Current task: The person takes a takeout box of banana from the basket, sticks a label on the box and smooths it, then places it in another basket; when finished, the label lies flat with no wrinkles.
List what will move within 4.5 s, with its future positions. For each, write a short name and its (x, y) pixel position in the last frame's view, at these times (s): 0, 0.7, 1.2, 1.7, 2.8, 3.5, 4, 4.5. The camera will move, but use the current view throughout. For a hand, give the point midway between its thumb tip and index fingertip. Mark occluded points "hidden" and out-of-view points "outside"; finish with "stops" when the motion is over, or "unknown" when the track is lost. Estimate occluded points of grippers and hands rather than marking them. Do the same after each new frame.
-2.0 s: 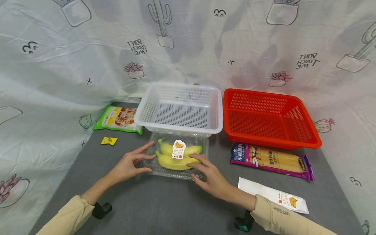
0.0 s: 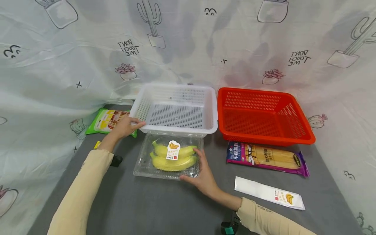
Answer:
clear plastic box of bananas with label: (170, 155) (171, 156) (172, 159) (172, 158) (174, 131) (178, 109) (179, 99) hidden
left hand: (140, 125) (138, 125) (138, 124) (138, 124) (132, 114) (137, 120) (137, 118) unknown
right hand: (185, 164) (186, 165) (189, 169) (192, 167) (197, 137) (198, 112) (194, 102) unknown

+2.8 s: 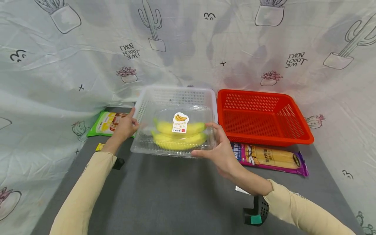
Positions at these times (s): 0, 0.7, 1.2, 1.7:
clear plastic box of bananas with label: (175, 131) (178, 110) (180, 100) hidden
right hand: (198, 137) (198, 113) (194, 103) unknown

